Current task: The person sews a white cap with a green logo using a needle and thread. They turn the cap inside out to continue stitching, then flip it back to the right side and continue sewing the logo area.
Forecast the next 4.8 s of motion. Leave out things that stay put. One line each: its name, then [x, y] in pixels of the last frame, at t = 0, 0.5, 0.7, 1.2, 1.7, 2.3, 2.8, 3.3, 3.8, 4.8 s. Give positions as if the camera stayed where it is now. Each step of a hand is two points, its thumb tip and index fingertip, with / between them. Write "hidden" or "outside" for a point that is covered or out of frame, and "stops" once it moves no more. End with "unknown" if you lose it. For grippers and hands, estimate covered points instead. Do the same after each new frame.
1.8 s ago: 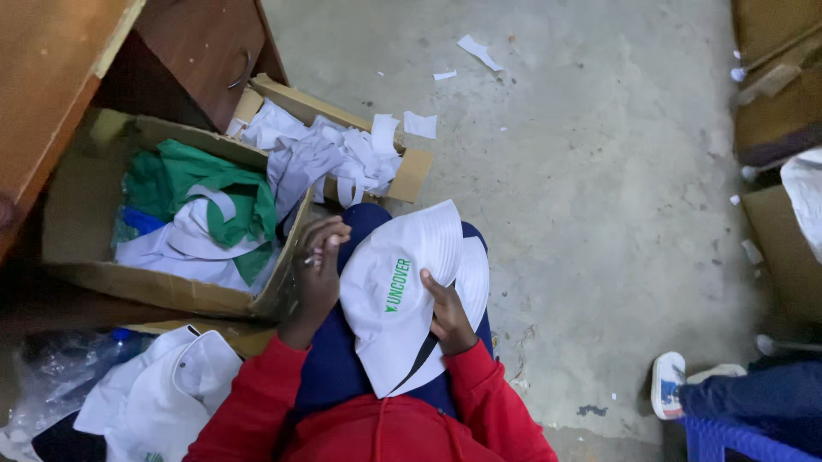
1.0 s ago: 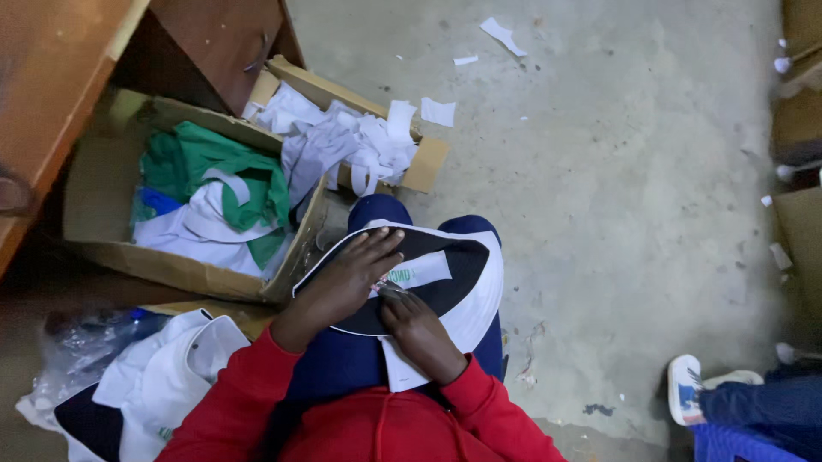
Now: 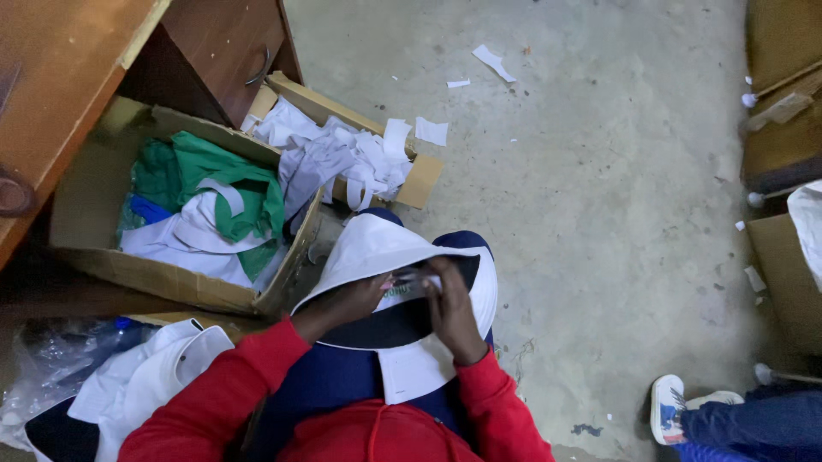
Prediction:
white bucket hat with green logo and black lining: [383, 280] [364, 274] [384, 271] [373, 266] [370, 268] [359, 268] [370, 266] [365, 272] [358, 277] [396, 320]
small pink thread snips: [401, 278] [325, 277] [334, 276] [356, 273] [377, 271] [381, 277] [379, 265] [377, 253] [373, 258] hidden
wide piece of white embroidery backing: [406, 287] [377, 254] [387, 256] [398, 282] [407, 270] [404, 269] [384, 272] [384, 283] [379, 290] [314, 184]
left hand: [374, 288]/[386, 279] [351, 270]/[337, 272] [358, 263]/[347, 255] [371, 272]/[373, 276] [392, 289]/[389, 288] [386, 291]/[387, 284] [379, 274]/[381, 266] [391, 270]/[390, 277] [390, 273]/[395, 278] [308, 170]/[296, 167]
right hand: [426, 290]/[427, 270] [380, 278]/[373, 264] [445, 248]/[433, 242] [390, 309]/[413, 277] [389, 280]/[408, 287] [373, 286]/[399, 275] [403, 268]/[409, 258] [394, 274]/[403, 268] [396, 279]/[393, 277] [435, 315]/[438, 301]

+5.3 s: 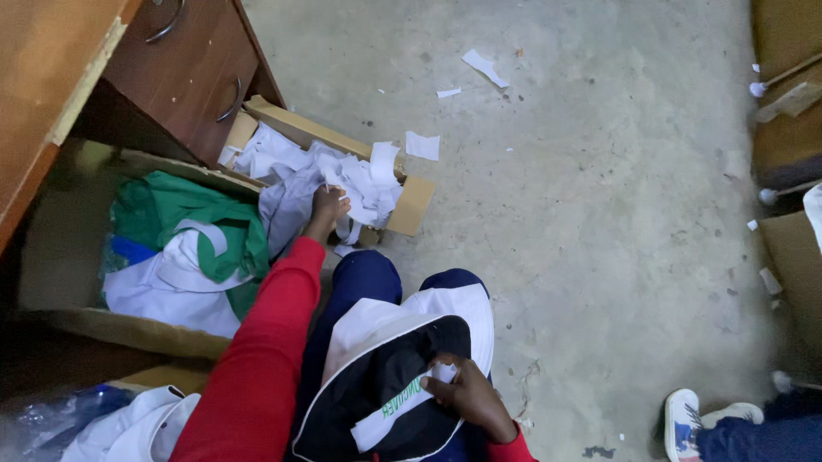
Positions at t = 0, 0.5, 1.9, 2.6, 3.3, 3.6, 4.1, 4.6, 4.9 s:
white bucket hat with green logo and black lining: [383, 382] [373, 328] [374, 338] [349, 327] [342, 303] [373, 289] [363, 316] [384, 341] [383, 334]
small pink thread snips: hidden hidden [368, 316] [354, 311] [341, 305] [341, 322] [342, 353] [359, 352] [362, 355]
wide piece of white embroidery backing: [344, 182] [339, 205] stops
narrow strip of white embroidery backing: [405, 404] [371, 357] [383, 370] [381, 355] [367, 341] [377, 343] [371, 372] [367, 378] [376, 365]
left hand: [343, 184]/[345, 183] [327, 366]/[342, 371] [374, 329]/[383, 321] [384, 342]/[385, 338] [367, 308]/[367, 318] [369, 335]/[372, 343] [360, 366]/[357, 368] [374, 368]/[363, 375] [372, 364]/[372, 367]
right hand: [422, 386]/[428, 383] [396, 359]/[394, 359] [410, 369]/[404, 374] [400, 328]/[401, 340] [362, 357]/[381, 381] [378, 348]/[379, 359] [397, 361]/[382, 346] [362, 369]/[364, 370] [380, 352]/[377, 356]

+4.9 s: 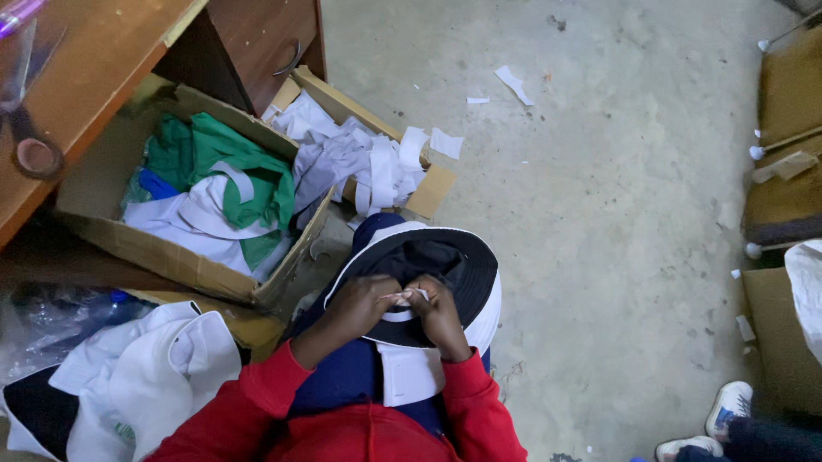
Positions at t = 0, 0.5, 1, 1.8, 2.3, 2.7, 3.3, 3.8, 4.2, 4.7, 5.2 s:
white bucket hat with green logo and black lining: [414, 282] [422, 275] [415, 277] [427, 281] [228, 238] [144, 395] [148, 396] stops
white bucket hat with green logo and black lining: [429, 359] [429, 359] [429, 359] [429, 359] [429, 359] [429, 359] [429, 359] [429, 359] [429, 359] [524, 282] [530, 341]
small pink thread snips: [393, 296] [397, 309] [391, 283] [294, 269] [220, 258] [280, 294] [403, 246] [388, 155] [398, 224] [419, 376] [418, 340]
narrow strip of white embroidery backing: [403, 308] [421, 292] [422, 309] [411, 304] [422, 300] [421, 292] [423, 263] [399, 151] hidden hidden hidden
left hand: [401, 305]/[400, 309] [415, 326]/[410, 317] [410, 300]/[405, 296] [385, 268]/[375, 233] [203, 274]/[202, 276] [280, 308]/[285, 299] [429, 269]/[421, 274] [413, 163]/[395, 172] [417, 238]/[418, 232] [424, 398]/[432, 381] [418, 352]/[436, 335]
right hand: [408, 298]/[404, 302] [419, 279]/[413, 285] [460, 278]/[436, 280] [422, 286]/[418, 284] [424, 291]/[419, 291] [420, 288]/[415, 289] [438, 272]/[430, 249] [447, 267]/[424, 257] [515, 288]/[526, 288] [465, 331]/[456, 325] [494, 356]/[502, 398]

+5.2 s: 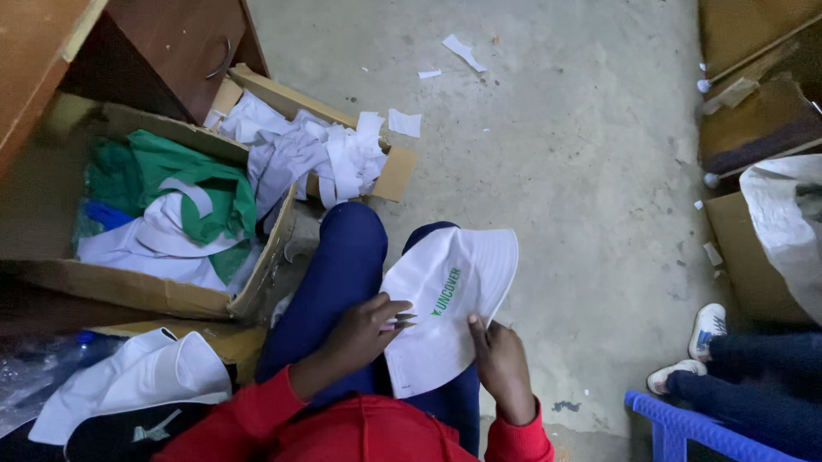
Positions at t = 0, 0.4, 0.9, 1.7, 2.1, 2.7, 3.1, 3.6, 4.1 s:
white bucket hat with green logo and black lining: [447, 302] [388, 294] [415, 260] [396, 248] [404, 252] [396, 254] stops
small pink thread snips: [397, 322] [406, 355] [385, 320] [387, 322] [388, 321] [389, 319] stops
left hand: [400, 334]/[414, 314] [412, 371]/[423, 362] [391, 334]/[396, 304] [396, 336]/[396, 317] [395, 336]/[394, 317] [395, 334]/[396, 316] stops
right hand: [472, 322]/[486, 360] [427, 308]/[419, 309] [424, 325]/[415, 306] [425, 326]/[423, 296] [425, 323]/[422, 299] [426, 325]/[421, 298] stops

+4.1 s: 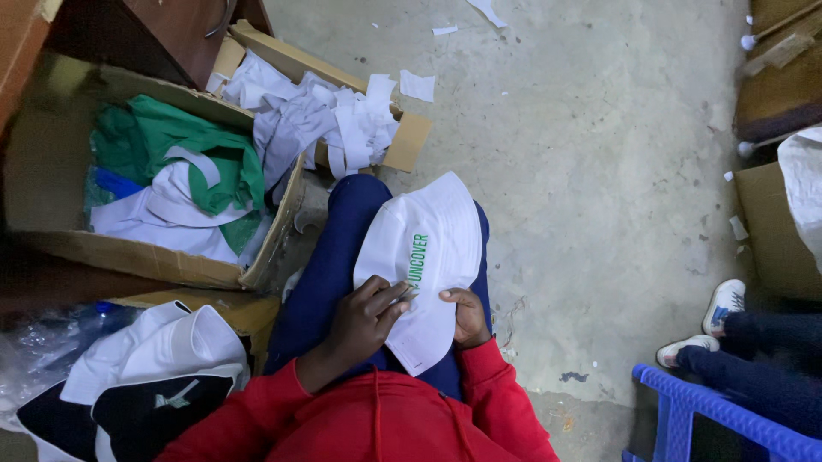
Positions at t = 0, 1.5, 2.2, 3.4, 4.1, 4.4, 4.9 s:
right hand: [440, 301]/[431, 277] [442, 295]/[433, 283] [443, 300]/[432, 283] [442, 303]/[430, 275] [447, 311]/[438, 276] [457, 305]/[438, 277] [454, 306]/[438, 271]

